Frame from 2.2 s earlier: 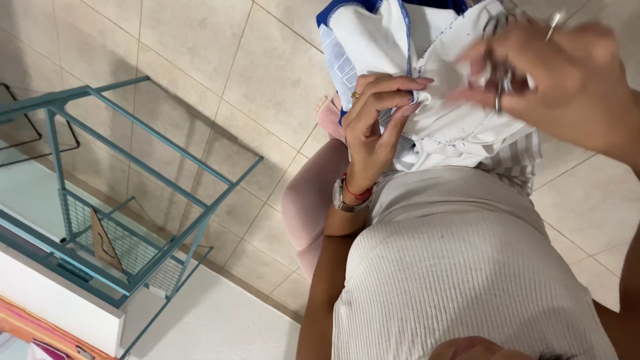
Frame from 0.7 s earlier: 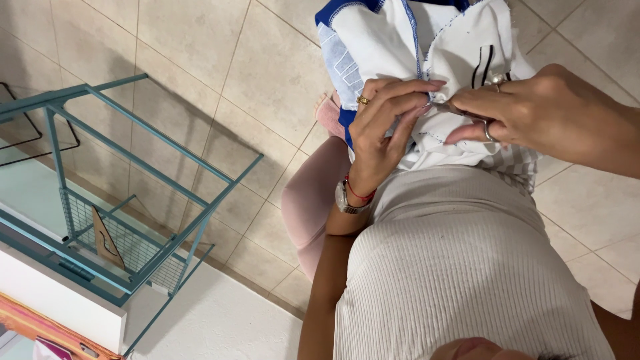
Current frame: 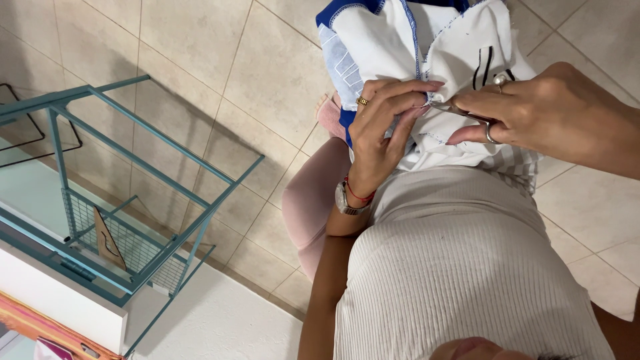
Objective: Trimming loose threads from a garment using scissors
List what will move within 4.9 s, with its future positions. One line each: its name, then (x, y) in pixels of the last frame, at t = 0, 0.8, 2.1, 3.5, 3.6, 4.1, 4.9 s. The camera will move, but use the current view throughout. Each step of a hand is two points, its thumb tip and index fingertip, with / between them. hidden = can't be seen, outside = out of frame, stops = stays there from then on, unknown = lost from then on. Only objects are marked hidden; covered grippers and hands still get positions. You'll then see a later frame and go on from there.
small metal scissors: (468, 115) (472, 118) (469, 115) (482, 118) (477, 113) (492, 58) (451, 117)
left hand: (422, 105)/(425, 101) (421, 106)/(431, 101) (419, 110)/(429, 104) (429, 110)/(418, 102) (422, 109)/(418, 100) (406, 106)/(413, 106) (400, 104)/(412, 105)
right hand: (459, 143)/(476, 102) (459, 149)/(480, 110) (478, 134)/(477, 113) (457, 90)/(447, 99) (454, 83)/(449, 90) (444, 82)/(476, 38) (434, 145)/(440, 101)

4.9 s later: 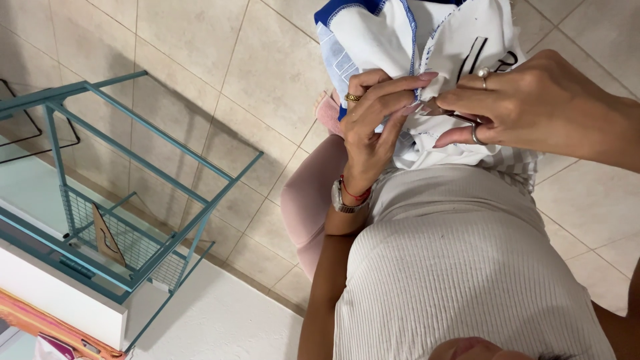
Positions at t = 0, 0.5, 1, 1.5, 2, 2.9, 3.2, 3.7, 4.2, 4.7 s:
white and blue garment: (422, 66) (427, 64) (430, 62) (430, 62) (433, 59) (435, 58) (428, 62) (424, 69) (423, 67) (423, 62)
small metal scissors: (456, 115) (461, 111) (467, 113) (467, 111) (471, 109) (475, 106) (476, 83) (479, 101) (476, 53) (495, 75)
left hand: (405, 102)/(418, 103) (413, 101)/(423, 100) (414, 102)/(425, 99) (416, 101)/(428, 102) (418, 101)/(429, 100) (424, 103)/(430, 104) (418, 110)/(421, 103) (428, 112)/(408, 101) (410, 97)/(413, 88) (410, 96)/(414, 97)
right hand: (438, 143)/(446, 99) (447, 139)/(464, 101) (451, 146)/(454, 98) (452, 144)/(465, 95) (458, 141)/(476, 93) (495, 107)/(463, 98) (439, 104)/(428, 81) (450, 86)/(450, 91) (428, 70)/(449, 44) (445, 100)/(474, 68)

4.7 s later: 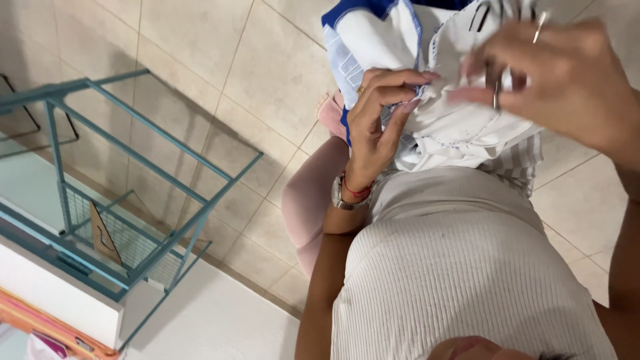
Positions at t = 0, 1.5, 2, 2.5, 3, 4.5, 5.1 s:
white and blue garment: (426, 68) (432, 60) (432, 61) (432, 63) (424, 66) (425, 109) (413, 96)
small metal scissors: (496, 82) (463, 110) (464, 114) (465, 110) (469, 79) (519, 153) (445, 153)
left hand: (413, 100)/(417, 102) (419, 100)/(434, 95) (415, 101)/(429, 101) (420, 99)/(432, 98) (419, 111)/(421, 102) (410, 103)/(426, 81) (418, 152)/(398, 133)
right hand: (447, 105)/(475, 74) (454, 149)/(462, 120) (449, 154)/(459, 111) (454, 139)/(472, 111) (440, 115)/(436, 75) (477, 140)/(483, 124) (409, 144)/(414, 132)

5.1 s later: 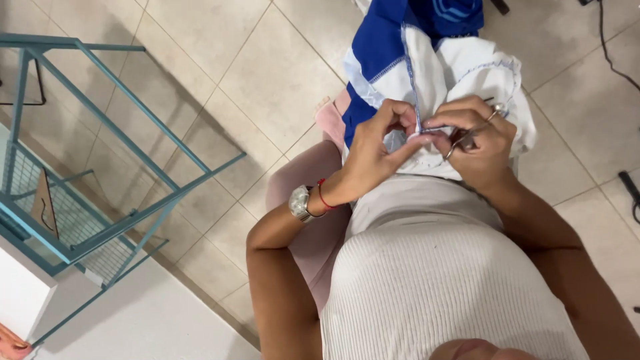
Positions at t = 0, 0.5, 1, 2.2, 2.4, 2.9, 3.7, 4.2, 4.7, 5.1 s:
white and blue garment: (434, 85) (427, 95) (417, 90) (416, 92) (416, 94) (419, 93) stops
small metal scissors: (455, 143) (452, 115) (450, 162) (438, 152) (438, 150) (441, 153) (443, 156) (442, 151) (443, 152) (456, 130)
left hand: (429, 139)/(413, 119) (403, 143)/(404, 132) (393, 132)/(404, 128) (391, 135)/(407, 132) (392, 135)/(405, 136) (400, 139)/(409, 136) (395, 137)/(408, 135) (402, 140)/(414, 133) (403, 139)/(416, 135) (403, 143)/(411, 138)
right hand: (422, 129)/(428, 121) (413, 116)/(421, 95) (435, 186)/(434, 144) (421, 177)/(422, 135) (419, 169)/(431, 139) (423, 176)/(428, 136) (421, 182)/(431, 138) (426, 173)/(432, 137) (425, 182)/(431, 139) (427, 152)/(422, 123)

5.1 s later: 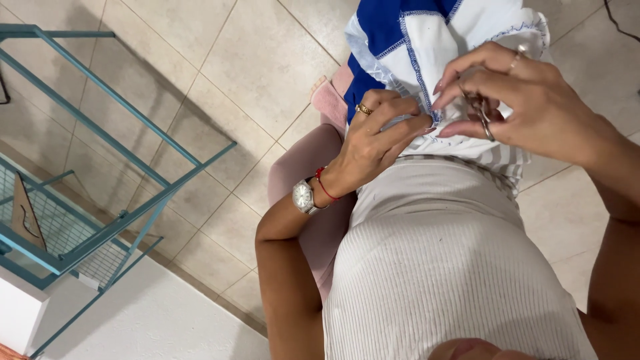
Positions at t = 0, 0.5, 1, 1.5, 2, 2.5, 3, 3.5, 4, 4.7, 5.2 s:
small metal scissors: (478, 110) (503, 85) (480, 111) (466, 152) (451, 132) (455, 131) (454, 133) (478, 101) (482, 106) (493, 102) (453, 124)
left hand: (420, 127)/(428, 121) (415, 122)/(425, 115) (427, 120)/(425, 113) (415, 121)/(418, 107) (416, 120)/(421, 111) (418, 123)/(421, 114) (421, 128)/(423, 118) (421, 119)/(422, 107) (434, 120)/(420, 105) (419, 113)/(422, 98) (417, 110)/(423, 96)
right hand: (445, 136)/(440, 104) (453, 103)/(467, 83) (439, 120)/(449, 104) (439, 182)/(441, 130) (426, 156)/(444, 119) (431, 154)/(447, 118) (429, 158)/(455, 125) (430, 112)/(445, 95) (436, 116)/(454, 100) (453, 108)/(470, 80) (433, 146)/(443, 108)

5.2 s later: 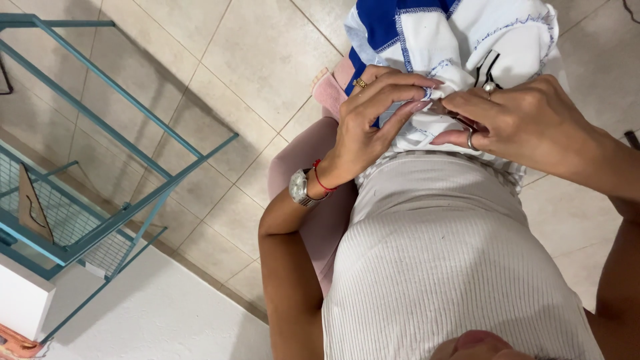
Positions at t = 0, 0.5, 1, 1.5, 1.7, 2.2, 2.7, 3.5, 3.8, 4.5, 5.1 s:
small metal scissors: (460, 119) (459, 117) (463, 121) (463, 122) (464, 120) (465, 121) (465, 120) (502, 77) (478, 98) (474, 126) (460, 122)
left hand: (424, 105)/(430, 90) (424, 109)/(429, 95) (422, 108)/(429, 99) (419, 106)/(429, 100) (418, 108)/(429, 98) (419, 109)/(431, 101) (424, 110)/(433, 107) (420, 103)/(431, 96) (432, 107)/(424, 97) (418, 106)/(426, 102) (414, 106)/(427, 102)
right hand: (439, 141)/(451, 102) (438, 146)/(453, 106) (438, 150)/(453, 106) (442, 146)/(456, 109) (442, 145)/(453, 105) (447, 146)/(451, 108) (446, 147)/(456, 103) (451, 93)/(474, 80) (436, 103)/(455, 90) (443, 151)/(452, 105) (438, 144)/(447, 107)

